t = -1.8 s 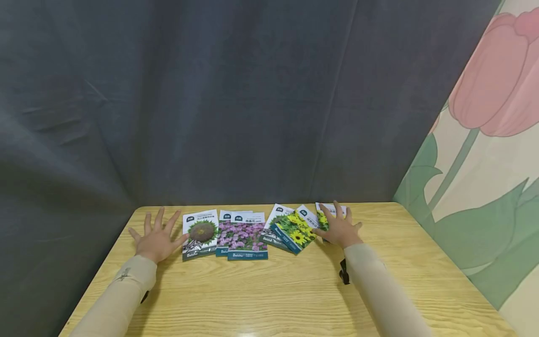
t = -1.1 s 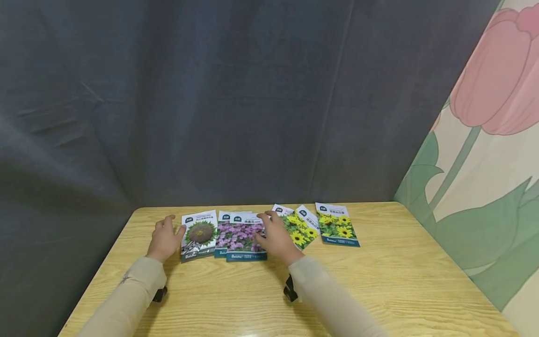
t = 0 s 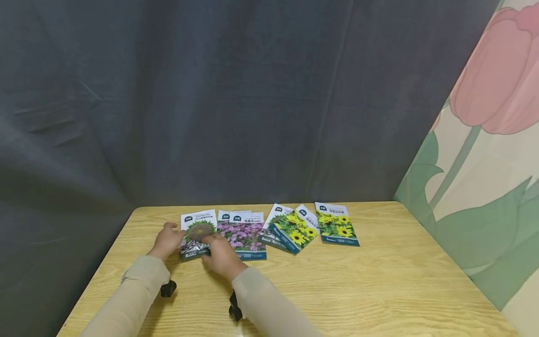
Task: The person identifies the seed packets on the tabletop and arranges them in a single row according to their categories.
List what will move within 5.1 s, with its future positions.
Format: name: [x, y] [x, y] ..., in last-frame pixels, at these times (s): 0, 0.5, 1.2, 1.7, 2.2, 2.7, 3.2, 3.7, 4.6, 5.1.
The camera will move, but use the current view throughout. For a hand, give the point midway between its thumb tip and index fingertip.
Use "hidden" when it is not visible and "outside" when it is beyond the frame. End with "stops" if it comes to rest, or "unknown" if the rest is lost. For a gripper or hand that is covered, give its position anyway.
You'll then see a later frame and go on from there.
white sunflower seed packet: [198, 234] [198, 230] [191, 223] [190, 230] [187, 246] [183, 264] [176, 279] [170, 289] [167, 293] [166, 293]
left hand: [185, 228] [187, 231] [183, 221] [177, 229] [174, 242] [171, 254] [164, 268] [158, 281] stops
right hand: [208, 249] [207, 250] [206, 247] [207, 247] [213, 251] [211, 267] [204, 280] [198, 285] stops

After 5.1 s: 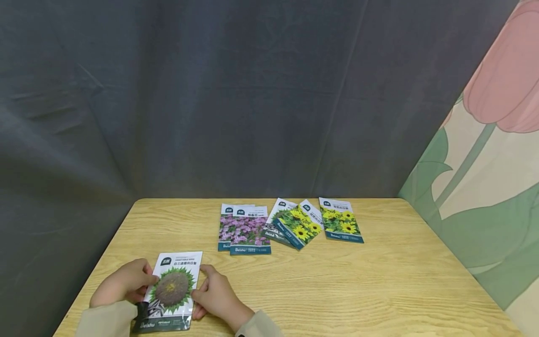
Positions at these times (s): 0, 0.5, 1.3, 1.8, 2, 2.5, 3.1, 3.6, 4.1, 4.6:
white sunflower seed packet: [279, 219] [279, 219] [279, 219] [279, 218] [279, 219] [281, 220] [282, 220] [279, 218] [274, 220] [268, 219]
left hand: [160, 278] [165, 267] [203, 245] [242, 237] [254, 233] [267, 229] [271, 225] [269, 224] [266, 228] [260, 227]
right hand: [199, 279] [198, 279] [257, 240] [278, 235] [282, 236] [291, 236] [294, 235] [297, 235] [294, 235] [290, 234]

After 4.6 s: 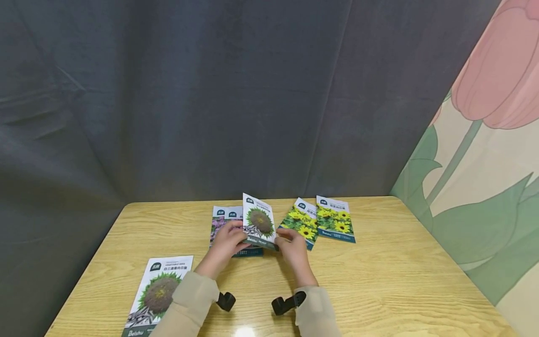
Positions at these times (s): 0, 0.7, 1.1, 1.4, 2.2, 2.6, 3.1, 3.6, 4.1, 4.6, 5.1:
white sunflower seed packet: [259, 221] [251, 244] [244, 253] [238, 260] [217, 282] [206, 290] [202, 296] stops
left hand: [252, 229] [237, 256] [231, 255] [226, 254] [204, 258] [196, 265] [192, 270] [189, 271] [186, 274] [186, 276] [195, 259]
right hand: [282, 235] [279, 234] [271, 237] [264, 242] [243, 254] [237, 260] [234, 264] [233, 264] [233, 262] [236, 260] [236, 258]

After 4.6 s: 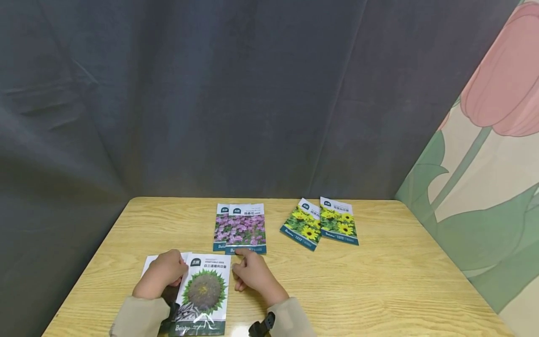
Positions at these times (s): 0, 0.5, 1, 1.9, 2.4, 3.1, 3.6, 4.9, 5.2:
purple flower seed packet: [246, 228] [246, 228] [246, 228] [247, 229] [246, 231] [246, 234] [252, 246] [247, 279] [247, 284]
left hand: [189, 271] [199, 255] [217, 240] [232, 242] [232, 240] [232, 241] [237, 252] [236, 269] [233, 272]
right hand: [239, 258] [239, 255] [259, 240] [269, 239] [271, 240] [270, 239] [279, 235] [273, 248] [272, 251]

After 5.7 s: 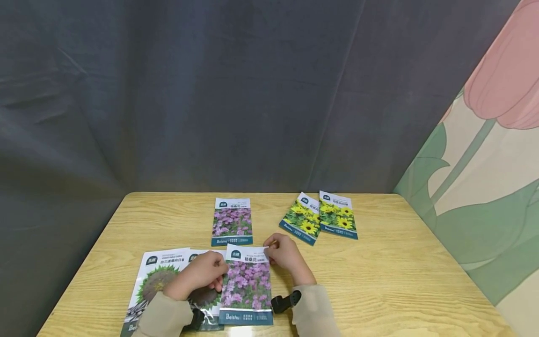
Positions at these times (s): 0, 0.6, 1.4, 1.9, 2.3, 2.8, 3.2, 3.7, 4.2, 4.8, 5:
purple flower seed packet: [232, 222] [232, 222] [232, 222] [232, 222] [232, 222] [232, 222] [232, 222] [224, 226] [220, 224] stops
left hand: [232, 271] [231, 270] [233, 273] [233, 263] [226, 244] [218, 234] [217, 225] [218, 223] stops
right hand: [271, 249] [270, 248] [268, 247] [269, 246] [270, 243] [271, 236] [268, 229] [261, 223] stops

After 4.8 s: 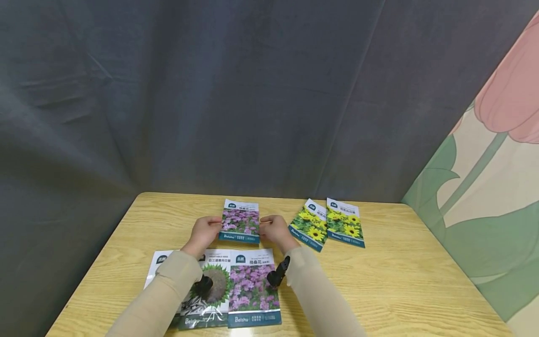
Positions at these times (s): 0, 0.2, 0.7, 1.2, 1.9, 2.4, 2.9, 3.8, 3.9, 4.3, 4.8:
purple flower seed packet: [241, 221] [242, 221] [251, 220] [261, 228] [279, 246] [289, 258] [300, 271] [296, 282] stops
left hand: [228, 222] [229, 222] [237, 224] [247, 233] [263, 251] [273, 262] [284, 279] [283, 291] stops
right hand: [265, 226] [267, 226] [276, 226] [290, 227] [308, 229] [317, 228] [322, 236] [314, 252] stops

